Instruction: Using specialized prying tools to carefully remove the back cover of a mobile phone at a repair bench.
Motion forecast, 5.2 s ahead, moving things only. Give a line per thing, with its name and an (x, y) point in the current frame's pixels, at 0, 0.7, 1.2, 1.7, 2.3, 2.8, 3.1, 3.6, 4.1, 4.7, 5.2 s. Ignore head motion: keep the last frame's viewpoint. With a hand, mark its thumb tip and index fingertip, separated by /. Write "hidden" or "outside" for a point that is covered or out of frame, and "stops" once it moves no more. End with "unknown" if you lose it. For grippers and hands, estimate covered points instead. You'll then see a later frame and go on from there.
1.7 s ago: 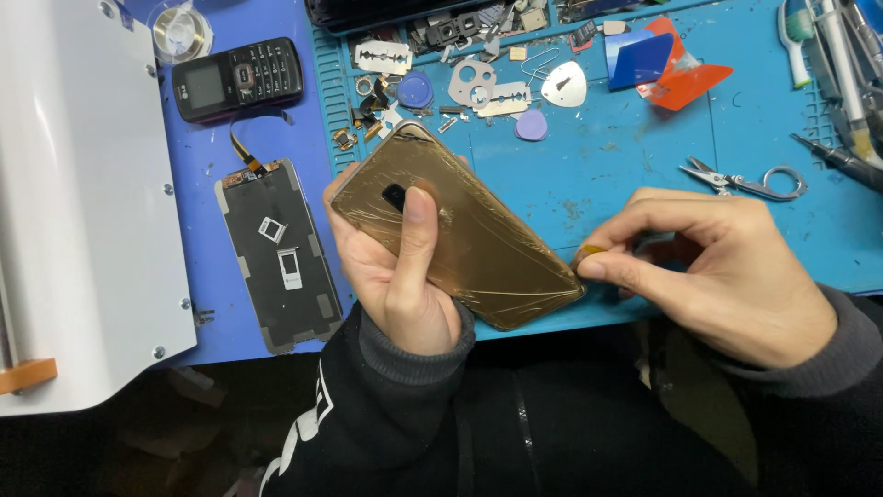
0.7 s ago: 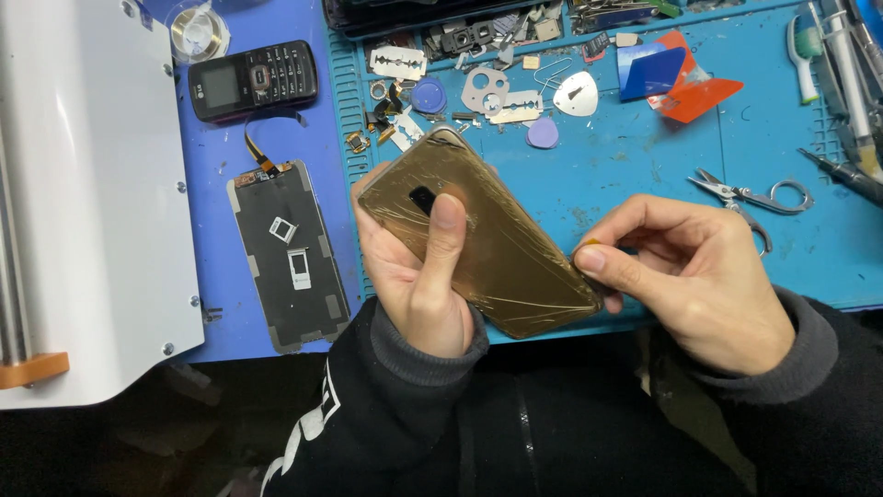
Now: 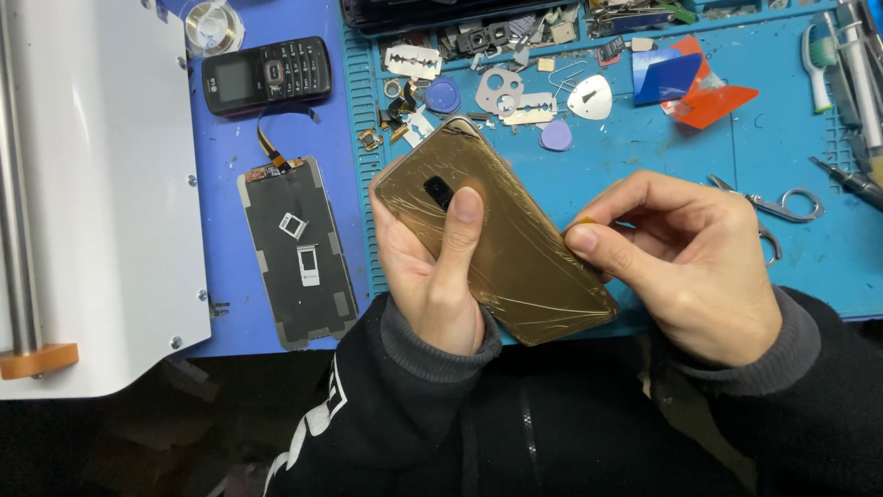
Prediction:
gold smartphone with cracked back: (494, 232) (505, 235) (511, 236) (512, 241) (526, 253) (530, 260) (531, 260) (538, 271) (553, 283) (550, 284) (553, 292)
razor blade with yellow tape: (584, 233) (577, 200) (578, 190) (593, 228) (598, 214) (594, 192) (594, 185) (608, 173) (621, 172) (628, 180) (634, 187)
left hand: (472, 201)/(437, 162) (496, 206)/(450, 163) (504, 209)/(453, 163) (494, 212)/(447, 165) (525, 231)/(476, 184) (529, 227)/(482, 167) (533, 229)/(486, 169) (550, 239)/(507, 170) (510, 265)/(505, 137) (488, 227)/(512, 139) (559, 259)/(525, 144)
right hand: (578, 242)/(582, 233) (572, 213)/(582, 200) (574, 203)/(581, 189) (589, 222)/(588, 215) (592, 208)/(598, 197) (585, 189)/(590, 179) (585, 177)/(595, 170) (592, 171)/(609, 165) (603, 168)/(623, 165) (591, 167)/(606, 168) (630, 177)/(642, 167)

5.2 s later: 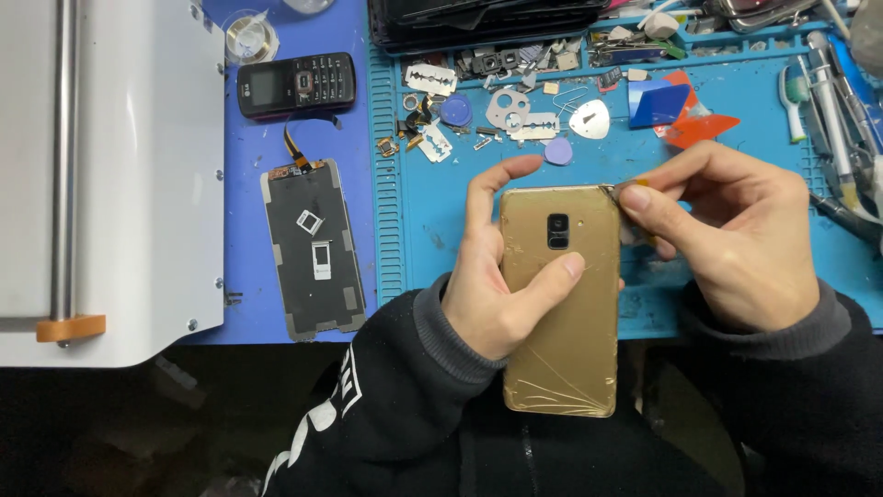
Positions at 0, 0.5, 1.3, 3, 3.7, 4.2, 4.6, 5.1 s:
gold smartphone with cracked back: (560, 301) (562, 295) (576, 280) (543, 291) (547, 293) (565, 298) (559, 304) (576, 315)
razor blade with yellow tape: (635, 210) (659, 235) (699, 275) stops
left hand: (566, 270)/(537, 166) (563, 260)/(529, 166) (579, 257)/(544, 156) (542, 363)/(524, 282) (536, 372)/(529, 309) (525, 384)/(509, 288) (516, 367)/(503, 282) (509, 381)/(527, 277)
right hand: (631, 200)/(642, 191) (684, 250)/(690, 231) outside (882, 118)/outside (843, 95)/(847, 92) unknown

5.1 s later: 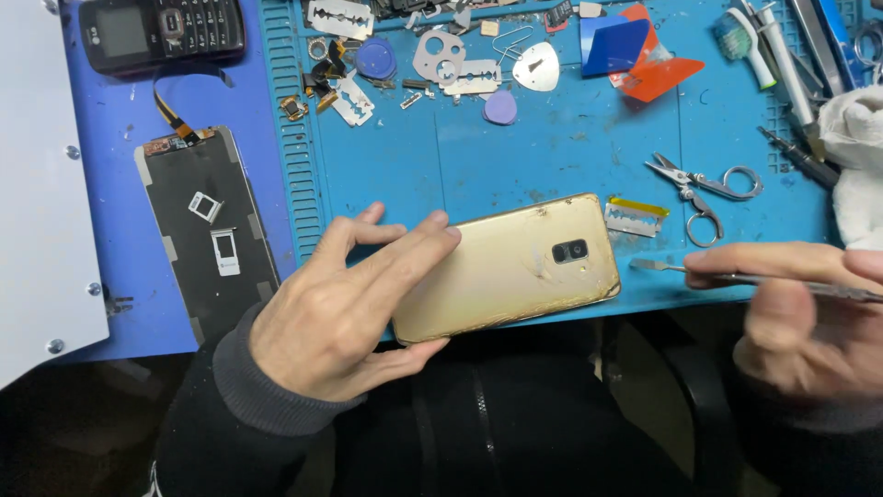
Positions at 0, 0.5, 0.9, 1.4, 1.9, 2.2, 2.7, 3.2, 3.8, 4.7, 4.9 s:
gold smartphone with cracked back: (499, 268) (519, 245) (501, 262) (498, 267) (498, 267) (498, 265) (496, 263) (482, 252) (449, 251) (471, 260) (470, 261)
long metal pry spudger: (793, 286) (810, 276) (789, 317) (777, 313) (766, 308) (763, 306) (762, 306) (782, 298) (682, 355) (784, 327) (782, 316)
left hand: (432, 341)/(443, 229) (417, 292)/(438, 239) (445, 306)/(434, 243) (448, 314)/(430, 249) (454, 316)/(437, 253) (458, 312)/(444, 261) (458, 308)/(447, 236) (455, 302)/(431, 232) (517, 268)/(522, 232) (553, 240)/(544, 239) (548, 249)/(542, 232)
right hand: (825, 251)/(706, 261) (705, 273)/(746, 252) (822, 340)/(837, 313) (778, 339)/(786, 311) (755, 322)/(776, 297) (735, 330)/(746, 293) (707, 327)/(703, 288) (691, 302)/(700, 253) (591, 336)/(637, 317) (676, 298)/(698, 283) (694, 294)/(732, 274)

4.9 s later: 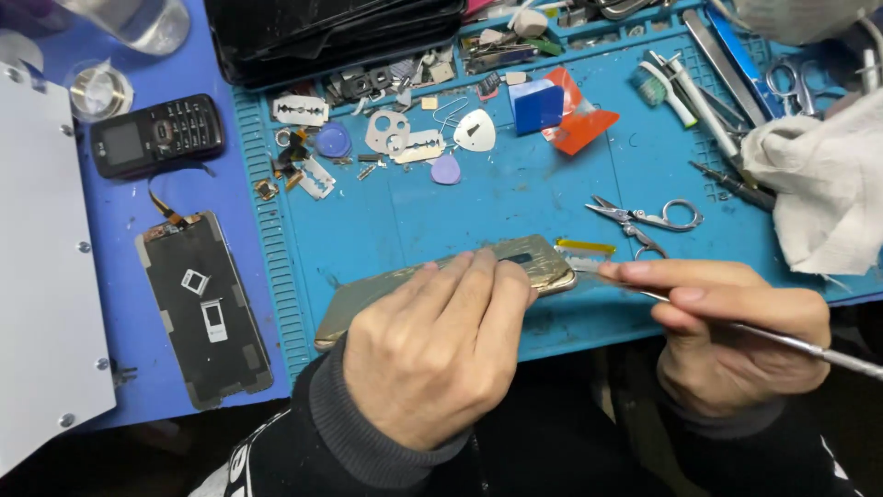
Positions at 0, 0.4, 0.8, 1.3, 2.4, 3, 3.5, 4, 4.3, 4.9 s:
long metal pry spudger: (745, 329) (729, 362) (717, 355) (723, 364) (727, 343) (730, 332) (736, 342) (723, 373) (730, 336) (720, 381)
left hand: (513, 277)/(504, 263) (517, 291)/(515, 269) (521, 294)/(519, 270) (526, 294)/(521, 266) (546, 283)/(515, 284) (529, 270)/(525, 292) (537, 280)/(538, 277) (533, 284)/(534, 280) (534, 283)/(535, 279) (525, 302)/(531, 286)
right hand: (663, 311)/(697, 291) (669, 360)/(664, 334) (651, 356)/(651, 332) (633, 346)/(646, 317) (581, 311)/(630, 294) (595, 307)/(641, 292) (635, 321)/(668, 306) (621, 361)/(627, 324) (629, 316)/(650, 308) (613, 345)/(628, 329)

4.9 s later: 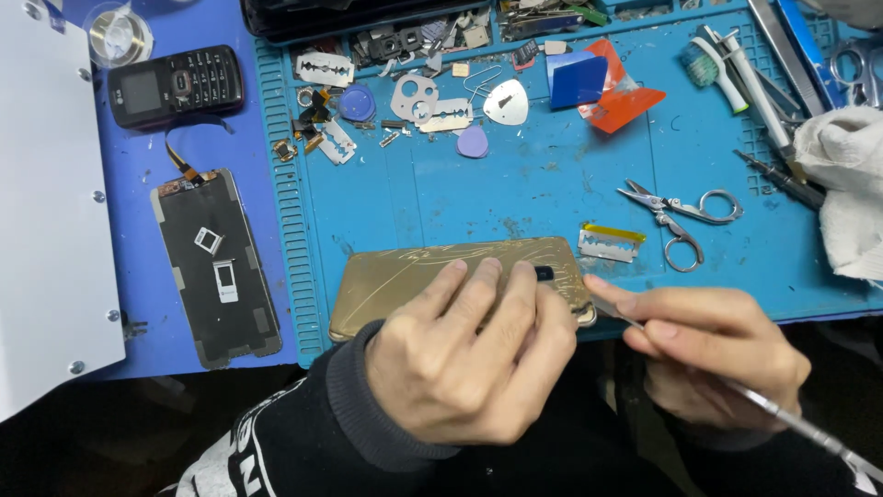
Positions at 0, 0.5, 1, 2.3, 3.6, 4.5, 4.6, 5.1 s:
gold smartphone with cracked back: (462, 290) (460, 289) (452, 290) (464, 300) (454, 305) (462, 309) stops
long metal pry spudger: (748, 392) (693, 424) (764, 376) (755, 382) (705, 395) (765, 358) (761, 365) (746, 354)
left hand: (539, 298)/(547, 282) (538, 303)/(541, 302) (544, 285)/(536, 293) (548, 295)/(555, 293) (539, 314)/(541, 308) (546, 297)/(551, 307) stops
right hand: (630, 346)/(648, 330) (617, 386)/(636, 373) (720, 409)/(712, 353) (620, 322)/(660, 323) (597, 328)/(606, 312) (634, 316)/(689, 310) (621, 321)/(671, 313) (596, 304)/(628, 295)

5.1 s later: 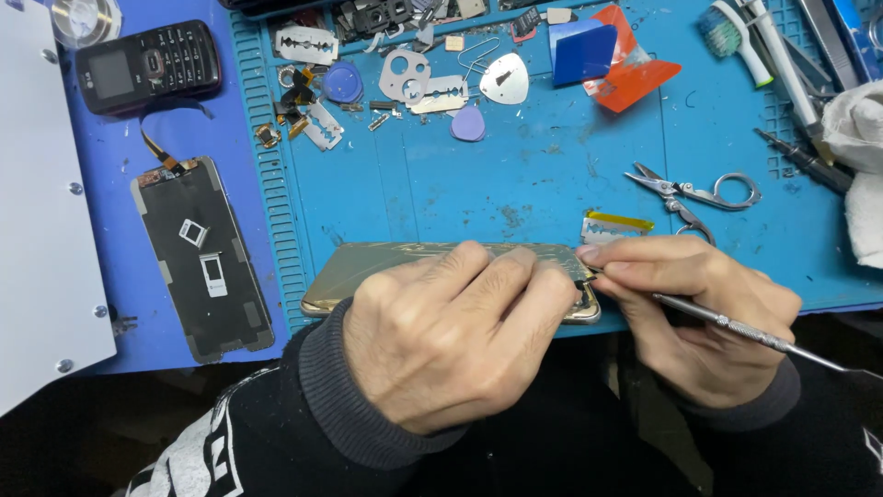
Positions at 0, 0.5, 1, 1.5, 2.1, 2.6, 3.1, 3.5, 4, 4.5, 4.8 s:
gold smartphone with cracked back: (451, 283) (443, 282) (432, 283) (439, 288) (408, 287) (383, 288) (380, 278) (382, 276) (385, 275) (374, 278) (387, 278)
long metal pry spudger: (748, 331) (721, 343) (726, 345) (716, 347) (753, 320) (740, 319) (727, 325) (715, 319) (719, 320) (642, 320) (583, 330)
left hand: (538, 269)/(539, 283) (535, 277)/(532, 282) (532, 291)/(531, 280) (527, 300)/(529, 298) (483, 338)/(503, 381) (405, 374)/(358, 287) (468, 373)/(478, 289) (468, 324)/(485, 287) (480, 338)/(547, 370) (486, 328)/(533, 368) (494, 344)/(528, 382)
right hand: (592, 283)/(626, 272) (580, 286)/(614, 283) (603, 291)/(636, 293) (589, 272)/(612, 276) (622, 293)/(661, 286) (610, 289)/(644, 279) (598, 289)/(633, 280) (600, 288)/(635, 273) (601, 290)/(630, 280) (593, 290)/(564, 264) (543, 294)/(540, 282)

